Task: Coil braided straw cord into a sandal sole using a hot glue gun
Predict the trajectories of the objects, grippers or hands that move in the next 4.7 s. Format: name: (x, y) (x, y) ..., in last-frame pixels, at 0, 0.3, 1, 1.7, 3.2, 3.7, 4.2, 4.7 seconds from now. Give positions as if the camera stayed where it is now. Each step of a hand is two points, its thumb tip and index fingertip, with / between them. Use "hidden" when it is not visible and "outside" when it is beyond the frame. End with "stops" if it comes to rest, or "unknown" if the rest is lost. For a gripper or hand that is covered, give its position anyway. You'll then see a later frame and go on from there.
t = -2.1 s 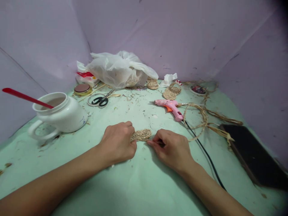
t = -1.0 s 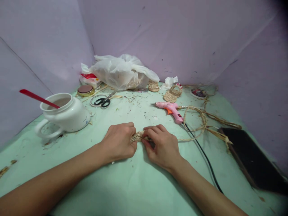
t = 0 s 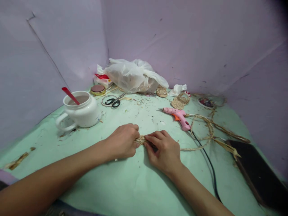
coiled straw sandal sole: (140, 140) (139, 140) (138, 141) (140, 141) (152, 141) (153, 141) (146, 141) (151, 137)
left hand: (138, 144)/(136, 146) (128, 143)/(135, 139) (125, 128)/(129, 132) (131, 140)/(133, 136) (149, 144)/(146, 143) (150, 144)/(147, 142) (141, 143)/(141, 138) (140, 140)/(144, 139)
right hand: (147, 143)/(144, 140) (147, 144)/(145, 135) (148, 145)/(144, 138) (151, 145)/(147, 142) (159, 151)/(163, 154) (160, 149)/(165, 152) unknown

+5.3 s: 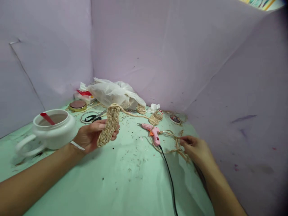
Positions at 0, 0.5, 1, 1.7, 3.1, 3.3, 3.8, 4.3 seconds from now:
coiled straw sandal sole: (109, 125) (123, 155) (121, 138) (124, 144) (125, 145) (125, 144) (124, 142) (123, 142)
pink hot glue gun: (153, 131) (155, 123) (207, 127) (162, 154) (157, 156) (157, 156) (159, 154) hidden
loose braided straw cord: (176, 140) (169, 137) (171, 137) stops
left hand: (106, 130)/(117, 127) (114, 158)/(125, 156) (116, 142)/(122, 135) (117, 147)/(125, 142) (116, 148)/(124, 145) (117, 149)/(124, 144) (117, 146)/(124, 141) (118, 145)/(124, 141)
right hand: (177, 141)/(175, 141) (153, 130)/(153, 129) (197, 140)/(192, 136) (162, 164)/(159, 164) (159, 168)/(153, 159) (158, 168)/(153, 158) (160, 164)/(158, 164) unknown

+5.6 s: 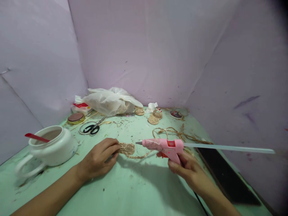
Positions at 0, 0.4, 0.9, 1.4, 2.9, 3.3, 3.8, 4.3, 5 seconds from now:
coiled straw sandal sole: (125, 149) (125, 149) (125, 150) (126, 151) (129, 164) (131, 170) (125, 166) (125, 170) (125, 170)
pink hot glue gun: (164, 147) (166, 147) (165, 149) (165, 148) (158, 121) (156, 127) (158, 131) stops
loose braided straw cord: (173, 133) (173, 133) (173, 133) (173, 133) (173, 133) (173, 133) (162, 147) stops
left hand: (115, 154)/(122, 148) (114, 153)/(122, 149) (115, 154)/(122, 149) (115, 155)/(122, 150) (118, 165)/(127, 162) (120, 172)/(129, 168) (116, 166)/(124, 164) (115, 169)/(122, 169) (114, 171)/(119, 173)
right hand: (167, 160)/(160, 157) (172, 154)/(168, 167) (170, 156)/(167, 166) (170, 156)/(169, 167) (158, 127)/(160, 128) (156, 130)/(157, 130) (139, 182)/(139, 181) (139, 181)/(139, 182) (139, 174)/(142, 177)

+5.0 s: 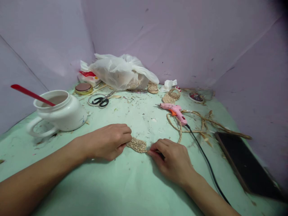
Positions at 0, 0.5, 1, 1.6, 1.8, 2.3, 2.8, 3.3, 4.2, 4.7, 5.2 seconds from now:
coiled straw sandal sole: (136, 145) (137, 144) (136, 144) (136, 144) (136, 145) (136, 145) (136, 145) (138, 137) (135, 142) (141, 144) (144, 142)
loose braided straw cord: (181, 130) (181, 129) (180, 129) (181, 129) (181, 130) (181, 129) (181, 128) (178, 129) (177, 130) stops
right hand: (150, 151)/(152, 153) (151, 143)/(149, 144) (147, 148)/(148, 148) (148, 151)/(146, 152) (148, 151)/(148, 153) (146, 147)/(146, 149) (144, 145)/(144, 146) (144, 151)/(145, 151) (138, 149)/(138, 136) (145, 149)/(144, 137) (150, 144)/(146, 132)

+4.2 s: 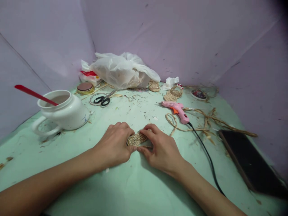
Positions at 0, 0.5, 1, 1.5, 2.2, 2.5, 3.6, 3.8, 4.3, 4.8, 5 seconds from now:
coiled straw sandal sole: (137, 140) (142, 142) (146, 140) (140, 141) (144, 138) (144, 138) (144, 138) (145, 138) (143, 138) (142, 139) (138, 140)
loose braided straw cord: (178, 128) (178, 129) (180, 130) (184, 134) stops
left hand: (136, 146)/(134, 139) (137, 149)/(142, 137) (143, 144)/(142, 140) (132, 125)/(134, 125) (138, 144)/(139, 140) (137, 143)/(137, 142) (134, 144)/(138, 144) (134, 145)/(137, 145) (137, 143)/(138, 142) (135, 145)/(137, 142) (132, 145)/(136, 143)
right hand: (140, 147)/(139, 134) (147, 147)/(146, 135) (151, 142)/(147, 130) (160, 133)/(151, 125) (155, 139)/(146, 133) (154, 139)/(147, 131) (153, 138)/(150, 132) (153, 139)/(150, 131) (152, 139)/(146, 134) (150, 143)/(145, 144) (145, 144)/(141, 145)

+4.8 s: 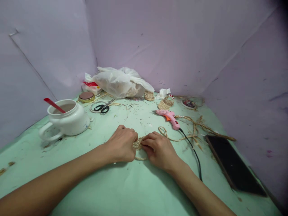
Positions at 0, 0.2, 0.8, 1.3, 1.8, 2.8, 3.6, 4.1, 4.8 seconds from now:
left hand: (132, 149)/(134, 147) (129, 149)/(133, 148) (133, 148)/(131, 152) (134, 149)/(135, 146) (133, 149)/(134, 149) (136, 147)/(134, 147) (127, 135)/(130, 135) (125, 139)/(126, 141) (127, 148)/(125, 148)
right hand: (145, 147)/(141, 149) (141, 148)/(137, 149) (141, 147)/(136, 151) (140, 147)/(137, 146) (140, 148)/(136, 149) (143, 148)/(136, 150) (142, 147)/(138, 138) (151, 142)/(149, 141) (153, 139)/(150, 137)

